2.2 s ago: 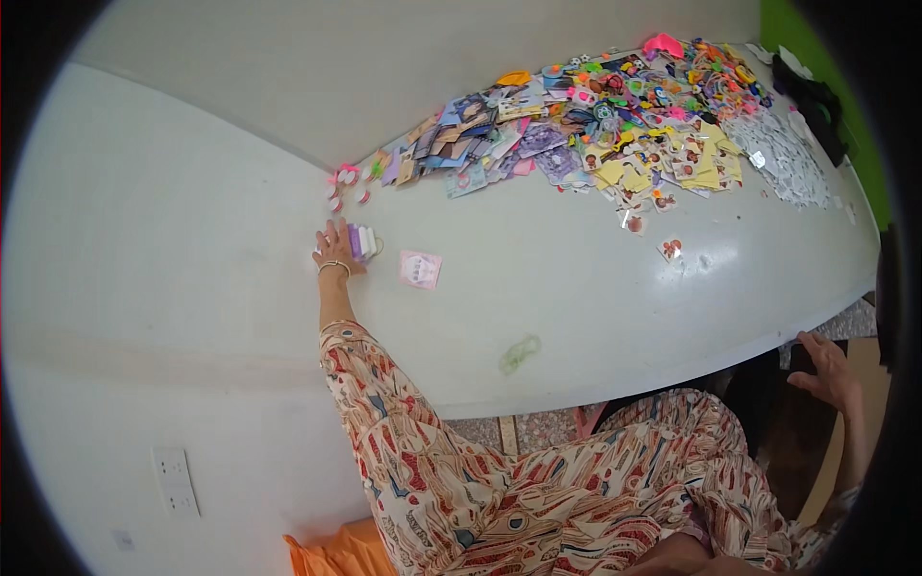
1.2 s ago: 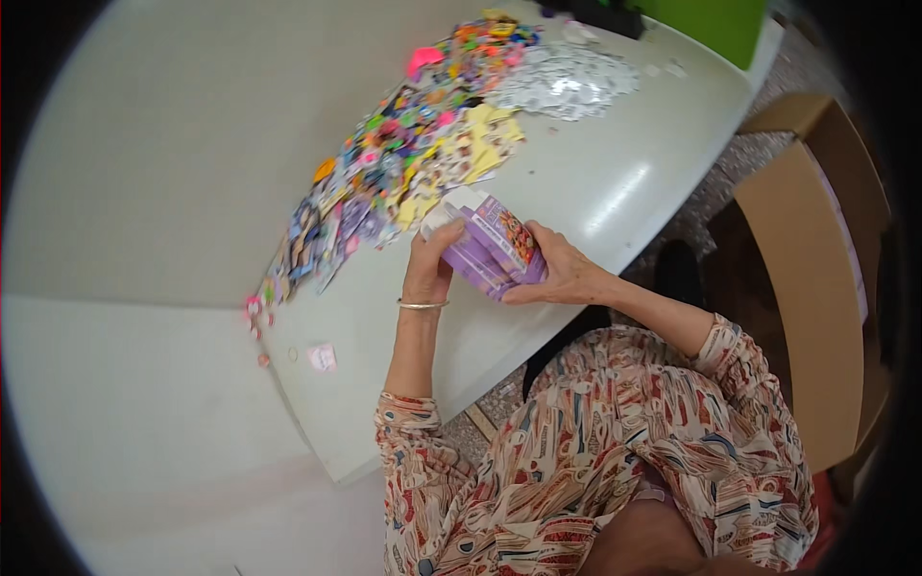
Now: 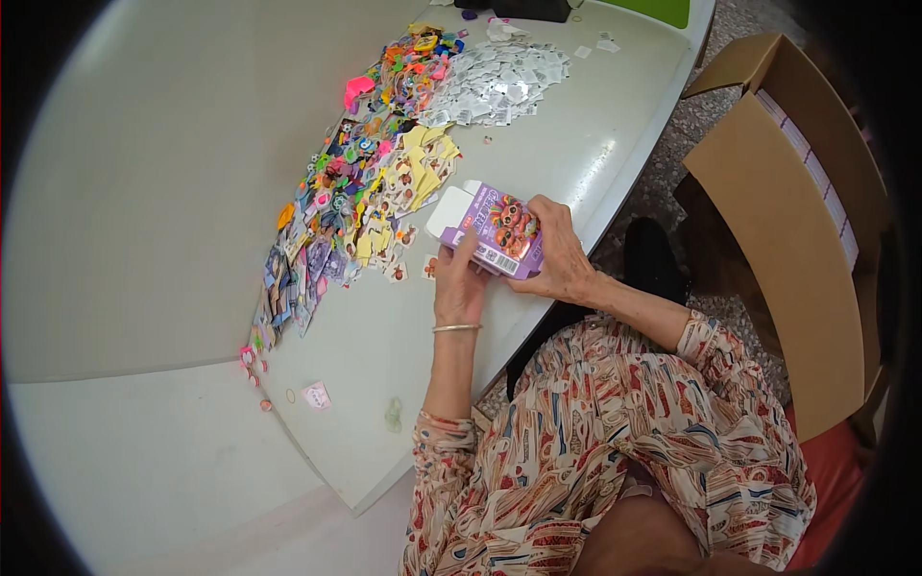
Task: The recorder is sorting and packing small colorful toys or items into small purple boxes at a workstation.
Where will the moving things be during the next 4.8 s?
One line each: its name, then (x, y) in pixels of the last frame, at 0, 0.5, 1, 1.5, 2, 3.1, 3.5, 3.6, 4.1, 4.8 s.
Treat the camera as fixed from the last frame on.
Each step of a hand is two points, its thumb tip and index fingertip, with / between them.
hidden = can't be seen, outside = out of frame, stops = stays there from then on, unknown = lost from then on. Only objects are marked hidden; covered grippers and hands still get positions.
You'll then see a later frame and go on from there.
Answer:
stack of flat purple boxes: (490, 230) (489, 219) (491, 219) (497, 215) (502, 217) (499, 219) (500, 221) (509, 229) (564, 269) (578, 296)
thin rubber band: hidden (515, 228) (521, 231) (527, 222) (525, 223) (555, 227) (570, 208) (570, 200) (543, 207) (538, 247)
left hand: (470, 232)/(467, 219) (504, 229)/(471, 223) (507, 231)/(469, 225) (517, 236)/(481, 231) (520, 239)/(482, 233) (478, 228)/(462, 219) (471, 228)/(455, 214) (479, 234)/(469, 215) (543, 280)/(527, 236) (560, 324)/(556, 267)
right hand: (513, 278)/(529, 200) (524, 249)/(527, 230) (529, 244)/(534, 240) (531, 238)/(535, 225) (534, 229)/(539, 221) (558, 237)/(560, 236) (575, 211)/(577, 205) (575, 199)/(577, 193) (540, 194)/(547, 202) (536, 249)/(548, 243)

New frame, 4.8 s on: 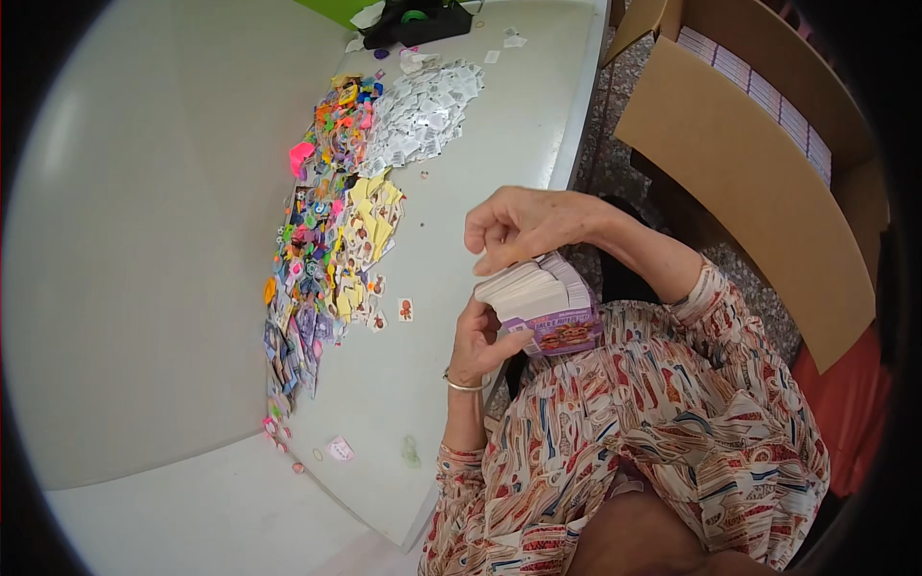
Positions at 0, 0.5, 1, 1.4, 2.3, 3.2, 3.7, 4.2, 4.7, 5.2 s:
stack of flat purple boxes: (542, 302) (470, 293) (400, 392) (393, 323) (382, 334) (437, 356) (417, 358) (426, 387) (429, 383) (428, 364)
left hand: (531, 335)/(514, 281) (438, 329)/(421, 296) (363, 406)/(362, 384) (360, 335)/(364, 330) (342, 337)/(337, 323) (435, 376)/(412, 323) (426, 397)/(379, 398) (392, 415)/(406, 386) (399, 402)/(402, 389) (402, 376)/(385, 377)
right hand: (480, 274)/(493, 263) (535, 271)/(545, 276) (616, 261)/(611, 253) (631, 276)/(632, 267) (617, 298)/(625, 285) (471, 304)/(459, 269) (426, 356)/(427, 327) (466, 419)/(429, 384) (468, 404)/(434, 370) (456, 372)/(424, 322)

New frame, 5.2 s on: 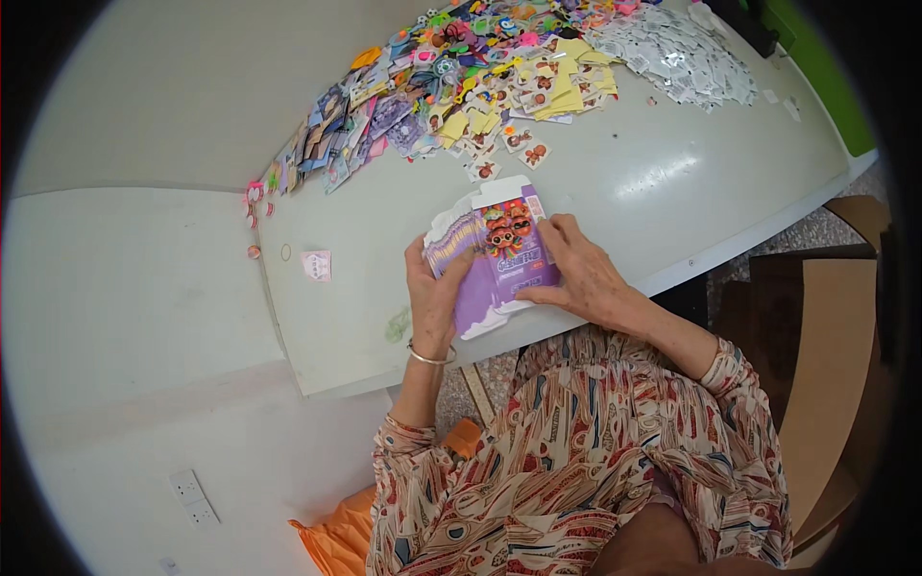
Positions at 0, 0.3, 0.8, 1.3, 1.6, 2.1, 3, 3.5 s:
stack of flat purple boxes: (490, 256) (443, 226) (452, 226) (464, 230) stops
small pink card packet: (316, 264) (316, 264) (316, 264) (316, 264) (316, 266) (362, 210) hidden hidden
thin rubber band: hidden hidden (556, 224) (517, 326) hidden hidden hidden hidden
pile of picture cards: (350, 130) (350, 130) (350, 130) (350, 130) (350, 130) (350, 130) (360, 135) (376, 145)
left hand: (463, 251)/(435, 233) (399, 220)/(370, 205) (527, 241)/(488, 202) (506, 330)/(507, 313) (335, 272)/(318, 267) (339, 222)/(338, 220) (331, 139)/(313, 140) (382, 97)/(354, 86)
right hand: (524, 293)/(536, 220) (484, 261)/(488, 212) (559, 229)/(560, 220) (546, 300)/(534, 269) (545, 302)/(538, 281) (540, 293)/(543, 280) (586, 316)/(596, 278) (583, 315)/(592, 276)

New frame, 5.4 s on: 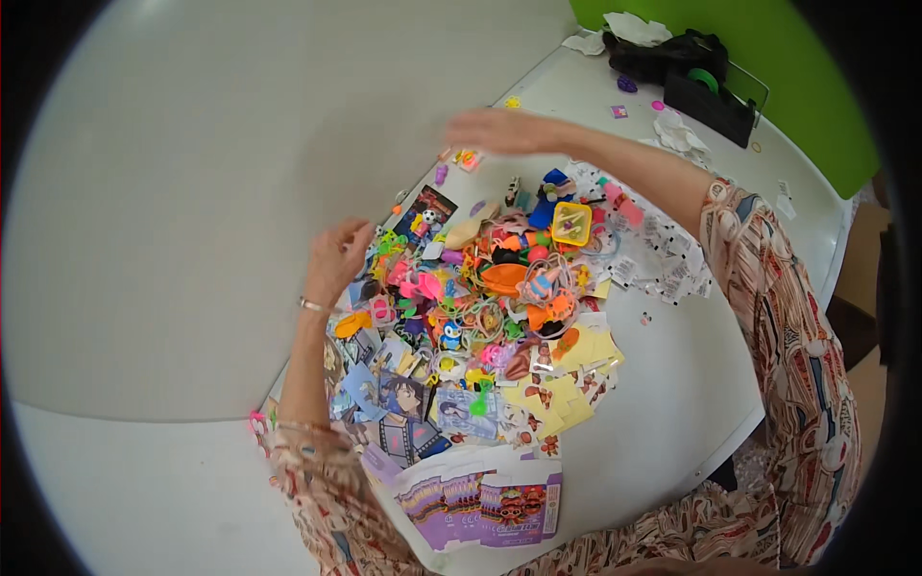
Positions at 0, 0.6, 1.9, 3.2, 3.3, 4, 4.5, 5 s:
purple cartoon box: hidden hidden hidden (510, 485) (508, 487) (593, 457) (606, 474) (630, 472)
pile of colorful plastic toys: (483, 274) (494, 286) (485, 283) (460, 264) stops
left hand: (370, 226)/(369, 230) (403, 196)/(395, 202) (437, 287)/(419, 260) (518, 492)/(504, 456) (516, 487)/(501, 457) (586, 462)/(572, 460) (611, 493)/(611, 479) (639, 479)/(640, 459)
right hand: (446, 148)/(446, 137) (428, 186)/(436, 176) (472, 288)/(481, 235) (583, 498)/(590, 470) (581, 498)/(588, 471) (582, 491)/(624, 422) (606, 503)/(630, 464) (623, 498)/(635, 462)

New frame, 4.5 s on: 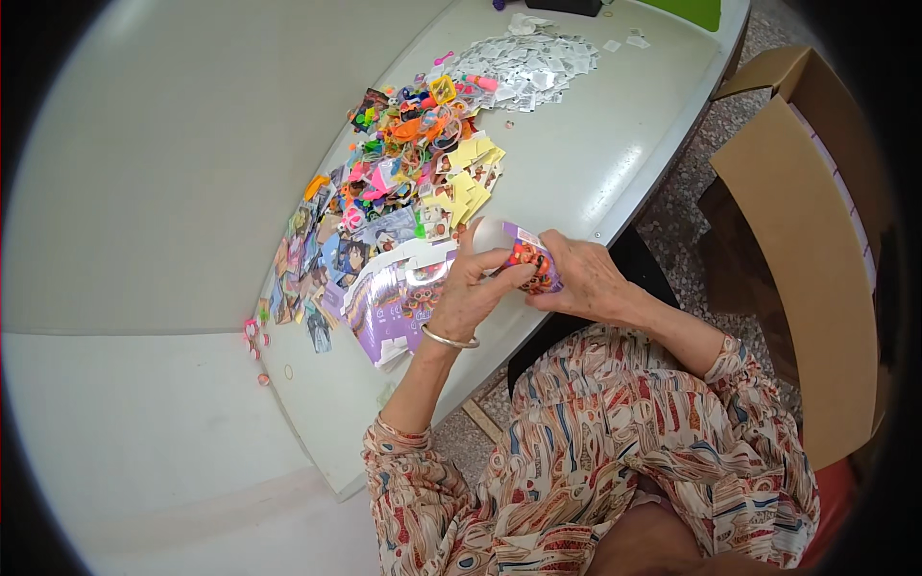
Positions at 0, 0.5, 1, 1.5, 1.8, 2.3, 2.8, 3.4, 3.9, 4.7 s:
purple cartoon box: (521, 259) (543, 251) (552, 239) (564, 258) (571, 256) (567, 258) (566, 264) (568, 267) (581, 268) (571, 188)
left hand: (528, 275)/(529, 266) (547, 249)/(546, 232) (520, 246)/(508, 214) (539, 270)/(536, 211) (541, 264)/(533, 210) (520, 235)/(526, 222) (518, 241)/(521, 229) (519, 252)/(524, 231) (537, 269)/(539, 232) (449, 294)/(426, 266)
right hand: (534, 301)/(547, 254) (547, 288)/(553, 252) (551, 270)/(536, 233) (565, 289)/(555, 257) (562, 283)/(551, 249) (559, 287)/(549, 253) (561, 297)/(556, 264) (563, 298)/(558, 264) (562, 290)/(558, 260) (531, 258)/(538, 204)

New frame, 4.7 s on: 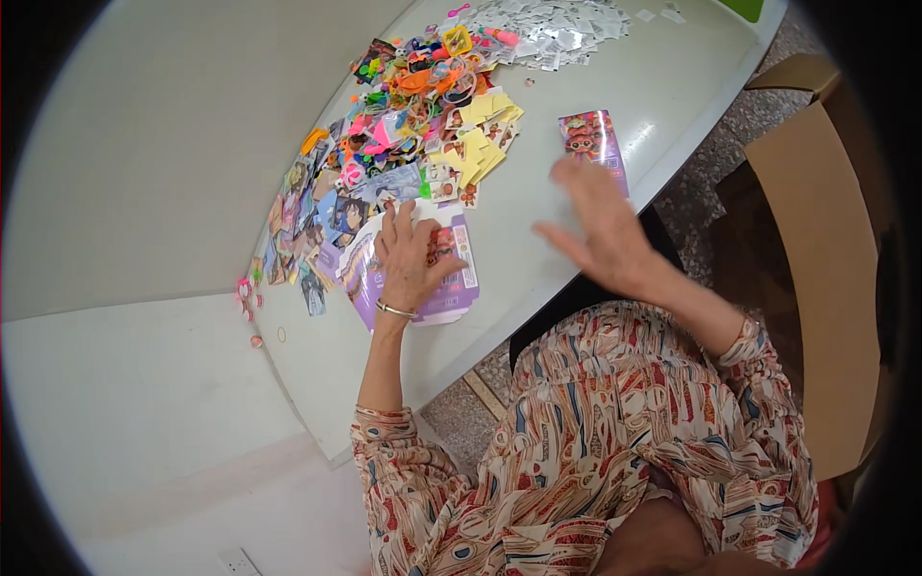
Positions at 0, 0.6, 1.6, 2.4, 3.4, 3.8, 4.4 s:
purple cartoon box: (447, 265) (509, 213) (545, 252) (529, 219) (572, 255) stops
left hand: (454, 257)/(431, 226) (501, 191)/(497, 202) (517, 246)/(508, 218) (512, 219)/(509, 217) (541, 271)/(536, 210) (545, 252)/(536, 203) (523, 232)/(529, 215)
right hand: (548, 224)/(561, 168) (504, 268)/(533, 178) (514, 202)/(529, 219) (536, 263)/(557, 215) (571, 293)/(560, 253) (566, 279)/(572, 237) (568, 288)/(567, 251)

